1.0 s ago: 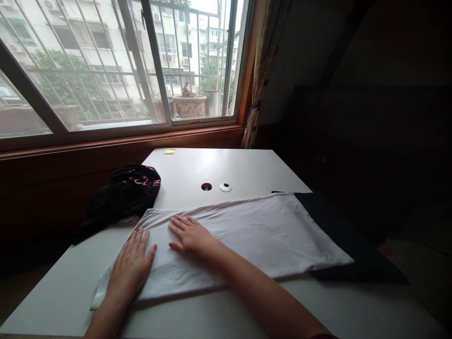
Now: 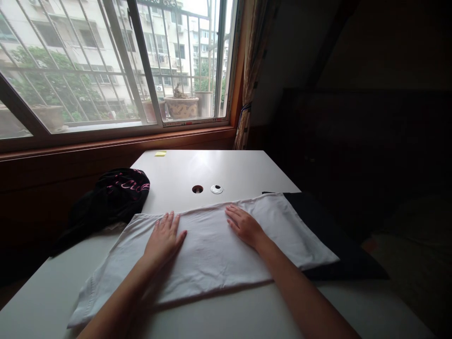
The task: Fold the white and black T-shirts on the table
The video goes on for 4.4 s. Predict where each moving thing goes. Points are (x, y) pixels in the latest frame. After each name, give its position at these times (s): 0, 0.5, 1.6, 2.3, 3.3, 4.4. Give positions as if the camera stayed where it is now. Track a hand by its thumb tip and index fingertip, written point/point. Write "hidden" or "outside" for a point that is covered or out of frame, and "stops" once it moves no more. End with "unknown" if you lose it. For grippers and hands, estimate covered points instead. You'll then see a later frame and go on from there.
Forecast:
left hand: (184, 231)/(179, 216) (160, 224)/(157, 211) (181, 229)/(183, 213) (209, 245)/(210, 225) (160, 222)/(163, 215) (160, 219)/(161, 217)
right hand: (229, 220)/(223, 211) (232, 220)/(229, 207) (290, 210)/(288, 203) stops

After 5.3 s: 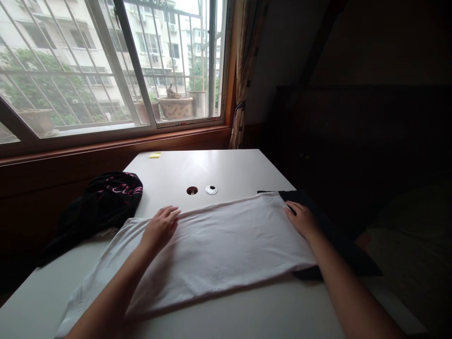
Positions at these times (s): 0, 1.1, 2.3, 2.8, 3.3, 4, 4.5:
left hand: (177, 219)/(182, 213) (210, 219)/(207, 205) (220, 215)/(216, 201) (181, 215)/(181, 203) (142, 228)/(147, 213) (144, 239)/(145, 221) (139, 241)/(144, 225)

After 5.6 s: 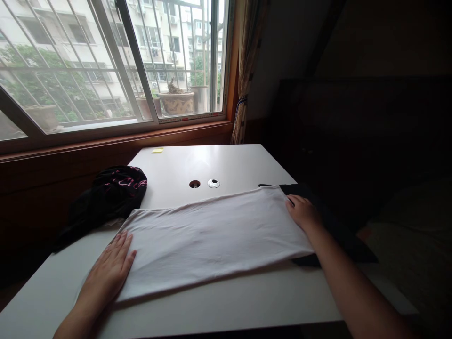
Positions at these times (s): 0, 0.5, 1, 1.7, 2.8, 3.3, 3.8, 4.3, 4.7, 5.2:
white T-shirt: (208, 239) (208, 239) (208, 239) (208, 239) (208, 239) (208, 239) (201, 241) (188, 243) (171, 255) (170, 254)
left hand: (132, 253)/(130, 235) (132, 254)/(130, 235) (131, 256)/(130, 236) (132, 255)/(132, 236) (172, 217)/(173, 205) (170, 217)/(170, 205) unknown
right hand: (289, 202)/(286, 197) (203, 254)/(199, 231) (267, 229)/(264, 215) (297, 225)/(295, 211) (297, 225)/(295, 212) (308, 223)/(309, 215) (308, 227)/(310, 231) (272, 203)/(271, 202) (138, 282)/(148, 269) (217, 231)/(214, 214)

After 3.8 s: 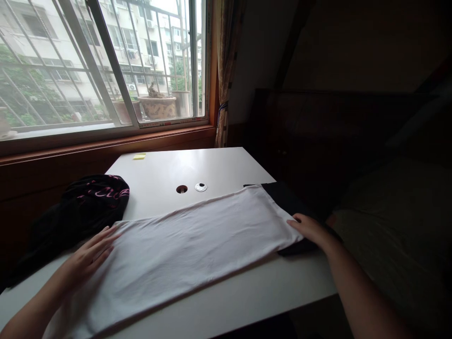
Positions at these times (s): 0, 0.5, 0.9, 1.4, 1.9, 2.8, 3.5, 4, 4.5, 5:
white T-shirt: (192, 247) (179, 250) (161, 266) (160, 265) (167, 262) (194, 246) (196, 244) (188, 243) (182, 248) (184, 249)
right hand: (288, 221)/(290, 223) (257, 202)/(256, 201) (127, 301)/(137, 285) (207, 234)/(204, 217) (221, 222)/(215, 210) (206, 315)/(209, 291) (205, 288)/(207, 290) (165, 298)/(168, 299) (135, 332)/(151, 319) (156, 319)/(150, 280)

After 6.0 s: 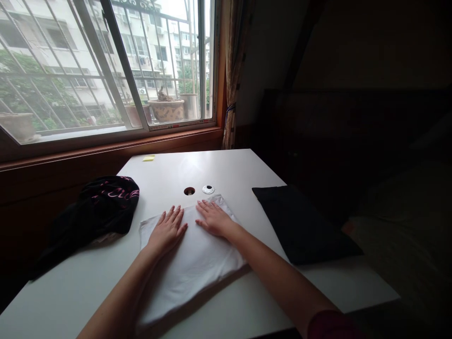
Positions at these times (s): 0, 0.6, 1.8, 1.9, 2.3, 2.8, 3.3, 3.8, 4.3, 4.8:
left hand: (187, 225)/(185, 211) (157, 222)/(156, 212) (147, 226)/(145, 215) stops
right hand: (196, 221)/(196, 206) (228, 204)/(227, 196) (234, 214)/(231, 208) (234, 214)/(231, 208) (224, 228)/(216, 217) (192, 286)/(185, 255) outside/(140, 317) outside/(139, 324) (187, 264)/(184, 239) (201, 219)/(202, 205)

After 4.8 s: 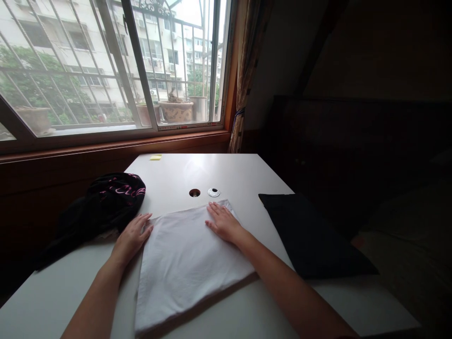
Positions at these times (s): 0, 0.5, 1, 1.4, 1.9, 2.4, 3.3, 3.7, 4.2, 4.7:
white T-shirt: (195, 258) (195, 258) (195, 258) (195, 258) (197, 254) (203, 251) (207, 250) (220, 255) (222, 256) (223, 258)
left hand: (151, 226)/(152, 215) (151, 226)/(152, 214) (182, 252)/(188, 232) (163, 262)/(169, 241) (149, 284)/(161, 261) (176, 304)/(192, 295) (173, 248)/(171, 226) (179, 259)/(174, 236) (193, 242)/(183, 224) (195, 246)/(184, 225)
right hand: (206, 221)/(207, 207) (228, 220)/(226, 208) (235, 233)/(232, 220) (243, 241)/(239, 225) (256, 249)/(249, 235) (243, 203)/(245, 200) (238, 245)/(234, 243) (250, 238)/(248, 226) (252, 258)/(245, 236) (251, 256)/(244, 233)

